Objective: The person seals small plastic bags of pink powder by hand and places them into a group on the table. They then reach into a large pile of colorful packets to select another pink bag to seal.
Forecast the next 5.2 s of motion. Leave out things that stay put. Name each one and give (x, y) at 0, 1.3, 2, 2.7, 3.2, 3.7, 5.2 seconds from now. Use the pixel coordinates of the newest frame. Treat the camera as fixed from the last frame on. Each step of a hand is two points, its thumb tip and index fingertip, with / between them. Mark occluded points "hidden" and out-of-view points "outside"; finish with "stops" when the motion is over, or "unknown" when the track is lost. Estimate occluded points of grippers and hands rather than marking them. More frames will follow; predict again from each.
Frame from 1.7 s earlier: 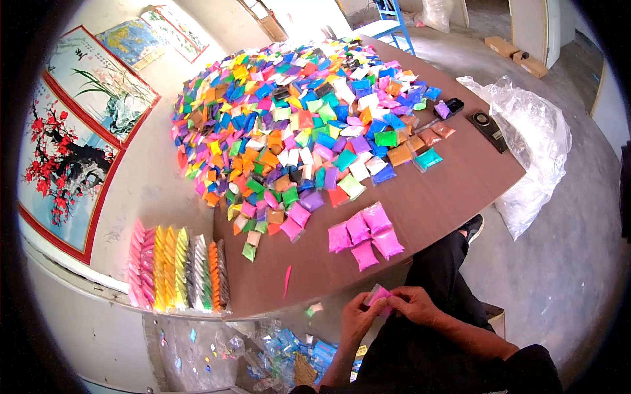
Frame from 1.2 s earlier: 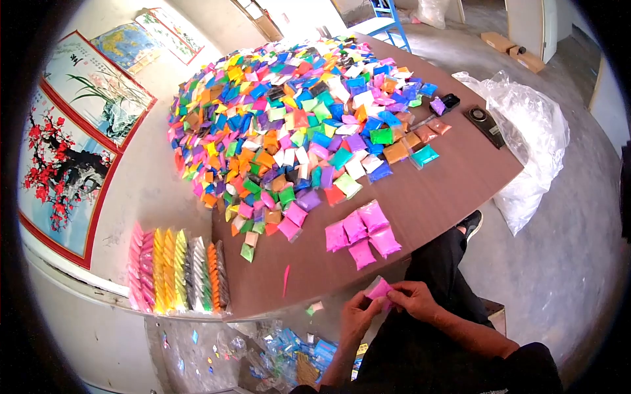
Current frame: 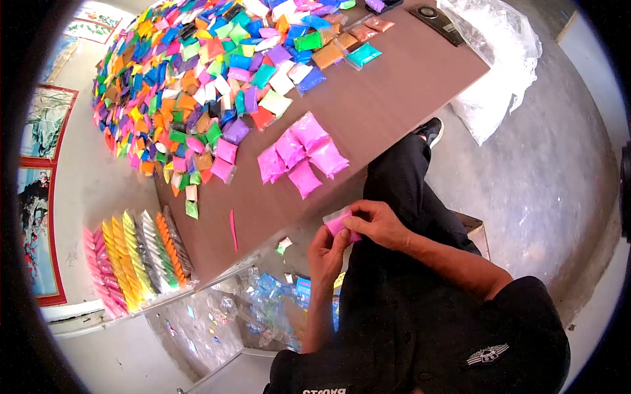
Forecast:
pink powder bag: (342, 226) (344, 223) (343, 236) (342, 228) (343, 227) (342, 222) (249, 228)
left hand: (345, 230)/(345, 222) (346, 229)/(347, 225) (333, 228)/(333, 226) (340, 229)/(343, 230) (345, 232)/(345, 232) (345, 230)/(344, 230) (221, 240)/(221, 238)
right hand: (348, 220)/(344, 219) (348, 221)/(348, 223) (344, 225)/(344, 225) (347, 221)/(345, 221) (347, 220)/(345, 219) (349, 221)/(346, 216) (251, 224)/(240, 208)

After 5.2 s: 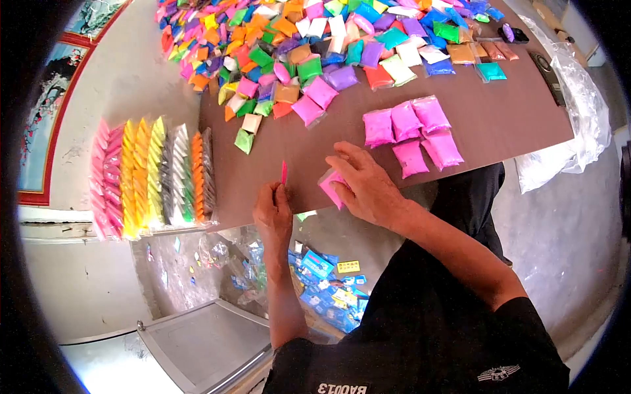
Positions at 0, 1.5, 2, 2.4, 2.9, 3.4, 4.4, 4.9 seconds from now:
thin pink plastic tool: (284, 179) (329, 175) (313, 186) (315, 186) (323, 194) (326, 197) (309, 194) (322, 169)
left hand: (281, 188)/(282, 186) (328, 176)/(326, 178) (312, 188)/(310, 191) (315, 189)/(314, 193) (321, 196)/(319, 201) (326, 203)/(323, 208) (308, 200)/(307, 205) (317, 175)/(314, 177)
right hand: (337, 183)/(333, 161) (345, 207)/(338, 189) (345, 209)/(338, 191) (346, 206)/(340, 189) (340, 198)/(342, 180) (345, 191)/(340, 178) stops

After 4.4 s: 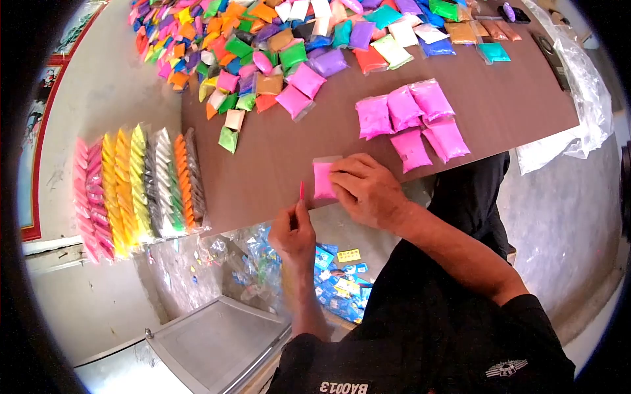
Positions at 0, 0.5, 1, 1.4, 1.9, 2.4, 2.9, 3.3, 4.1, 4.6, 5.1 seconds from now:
pink powder bag: (327, 178) (328, 178) (328, 178) (327, 178) (347, 189) (406, 152) stops
thin pink plastic tool: (301, 198) (313, 168) (320, 166) (276, 159) (272, 157) (271, 155) (272, 155) (270, 156) (269, 154) (270, 152) (375, 31)
left hand: (301, 202)/(300, 206) (308, 173)/(305, 175) (316, 168)/(312, 171) (275, 162)/(272, 166) (271, 158)/(269, 163) (269, 158)/(267, 163) (268, 158)/(266, 166) (268, 159)/(266, 167) (268, 154)/(265, 167) (266, 158)/(266, 167) (376, 32)/(371, 31)
right hand: (339, 189)/(335, 179) (341, 188)/(338, 180) (342, 188)/(339, 182) (338, 201)/(333, 182) (364, 213)/(357, 199) (431, 177)/(423, 161) (428, 172)/(423, 160) (433, 183)/(436, 164) (509, 95)/(512, 87) (459, 45)/(454, 41) (378, 22)/(371, 28)

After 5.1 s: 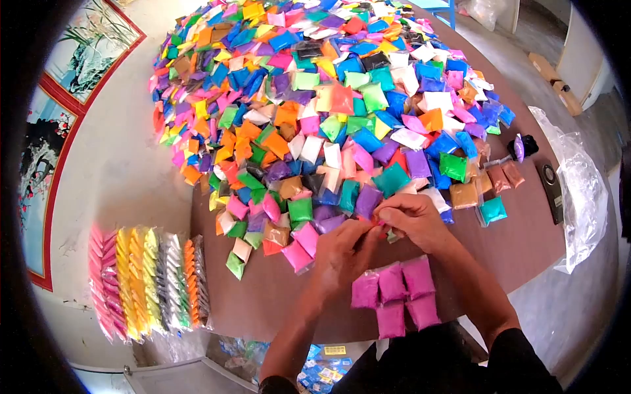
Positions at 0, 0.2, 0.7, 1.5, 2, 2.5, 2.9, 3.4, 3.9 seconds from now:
salmon-orange packet: (341, 98) (341, 98) (339, 102) (270, 132) (298, 144) stops
left hand: (378, 231)/(374, 228) (356, 183)/(349, 176) (345, 123)/(346, 97) (274, 139)/(261, 122) (348, 153)/(339, 131) (308, 147)/(310, 136) (299, 153)/(298, 145) (302, 145)/(300, 135) (367, 109)/(358, 91)
right hand: (382, 215)/(376, 216) (400, 197)/(394, 198) (390, 209)/(390, 204) stops

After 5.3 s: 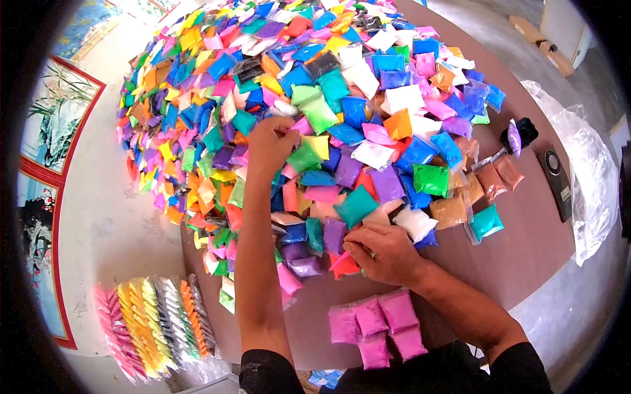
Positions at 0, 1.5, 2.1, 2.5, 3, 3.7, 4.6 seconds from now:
pink powder bag: (301, 127) outside (371, 388) (380, 379) (376, 378) stops
left hand: (295, 132)/(291, 125) outside/(349, 390) (364, 385)/(365, 385) (372, 380)/(375, 378) (374, 380)/(373, 384) (378, 379)/(378, 373) (374, 380)/(379, 376)
right hand: (350, 245)/(352, 240) outside/(358, 391) (371, 388)/(371, 384) (381, 375)/(381, 373) (377, 373)/(375, 371) stops

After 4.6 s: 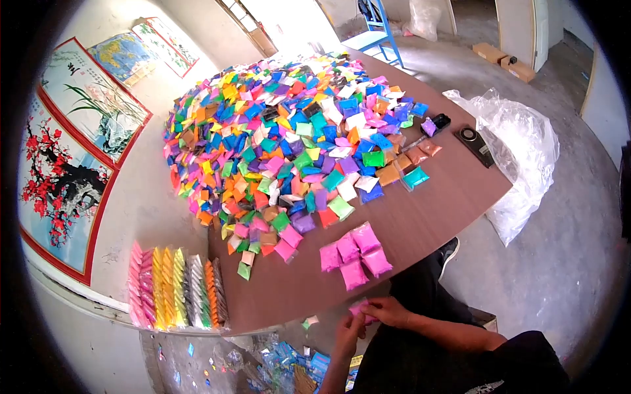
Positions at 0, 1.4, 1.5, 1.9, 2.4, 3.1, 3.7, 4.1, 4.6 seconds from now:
pink powder bag: (363, 311) (368, 318) (366, 318) (363, 315) (360, 314) (363, 315) (364, 319) (357, 319) (360, 324)
left hand: (360, 313)/(365, 316) (360, 315)/(361, 319) (363, 315)/(362, 319) (364, 318)/(363, 318) (363, 318)/(362, 319) (359, 314)/(361, 320) (355, 315)/(356, 318) (349, 316)/(348, 316) (352, 319)/(353, 320)
right hand: (363, 308)/(361, 309) (364, 309)/(363, 308) (365, 308)/(363, 307) (363, 310)/(364, 312) (363, 309)/(363, 315) (364, 310)/(362, 312) (362, 317)/(365, 318) (361, 320)/(363, 321) (360, 324)/(361, 323)

